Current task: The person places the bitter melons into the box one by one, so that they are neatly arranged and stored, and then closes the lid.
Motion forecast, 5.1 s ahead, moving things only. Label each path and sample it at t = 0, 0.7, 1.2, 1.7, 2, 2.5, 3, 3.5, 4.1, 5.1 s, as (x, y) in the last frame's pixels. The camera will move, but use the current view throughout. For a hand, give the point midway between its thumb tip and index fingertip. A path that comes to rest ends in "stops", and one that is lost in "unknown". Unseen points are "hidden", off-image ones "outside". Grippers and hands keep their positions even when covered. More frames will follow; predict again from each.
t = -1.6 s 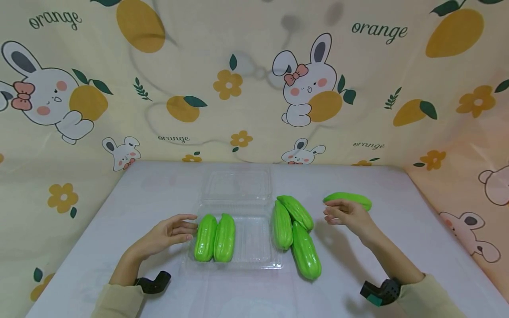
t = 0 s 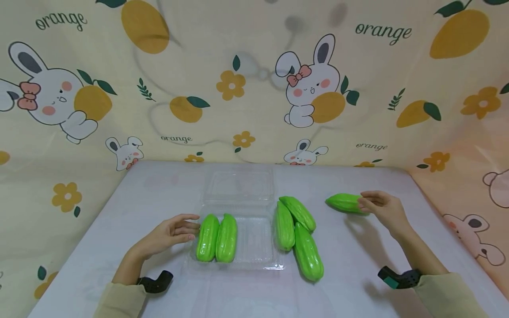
right hand: (364, 197) (369, 194) (369, 194) (366, 197) (364, 200) (361, 202) (361, 204) (362, 202) (359, 205) (349, 206)

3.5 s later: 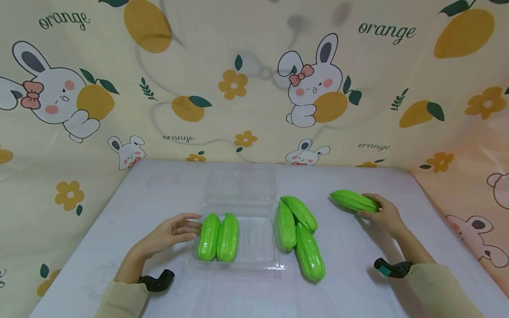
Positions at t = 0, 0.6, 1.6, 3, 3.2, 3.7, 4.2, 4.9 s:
green bitter melon: (354, 201) (352, 202) (342, 203) (329, 210) (327, 209) (322, 210) (316, 213) (305, 218)
right hand: (364, 203) (361, 205) (351, 206) (338, 216) (335, 216) (329, 216) (322, 218) (311, 223)

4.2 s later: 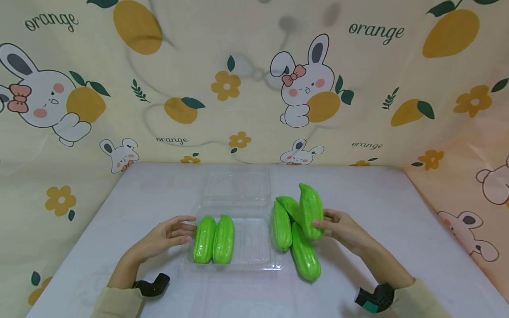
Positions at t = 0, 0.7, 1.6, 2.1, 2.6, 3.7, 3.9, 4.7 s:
green bitter melon: (311, 212) (300, 217) (285, 220) (275, 222) (263, 225) (245, 234) (243, 236) (243, 237)
right hand: (317, 218) (306, 223) (292, 226) (283, 228) (273, 227) (252, 233) stops

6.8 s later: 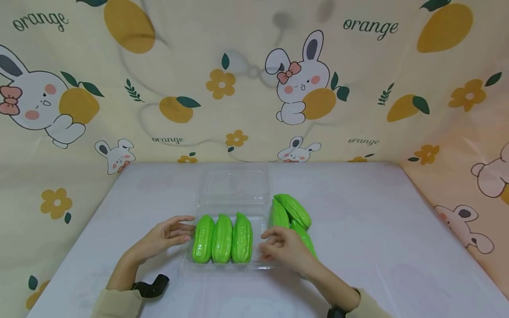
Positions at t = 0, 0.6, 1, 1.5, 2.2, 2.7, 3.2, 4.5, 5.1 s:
right hand: (265, 243) (288, 238) (300, 231) (310, 229) (312, 234) (310, 237) (306, 239) (307, 238) (310, 233)

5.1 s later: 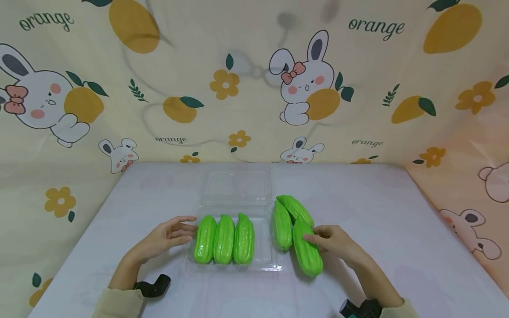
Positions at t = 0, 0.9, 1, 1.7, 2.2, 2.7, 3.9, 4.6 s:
green bitter melon: (307, 247) (301, 237) (299, 236) (285, 230) (277, 228) (269, 229) (265, 235) (265, 237)
right hand: (312, 235) (305, 226) (304, 225) (293, 220) (286, 218) (279, 218) (273, 226) (274, 227)

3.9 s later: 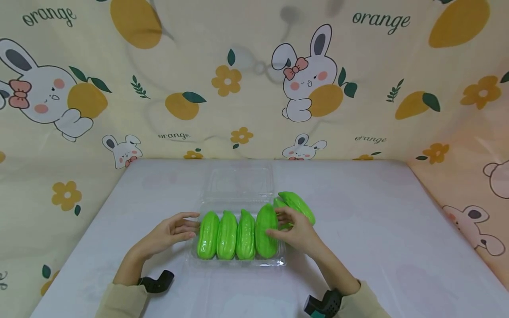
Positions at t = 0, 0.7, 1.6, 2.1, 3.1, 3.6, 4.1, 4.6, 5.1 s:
right hand: (274, 223) (275, 223) (276, 222) (286, 214) (309, 200) (311, 200) (308, 203) (307, 206) (306, 208)

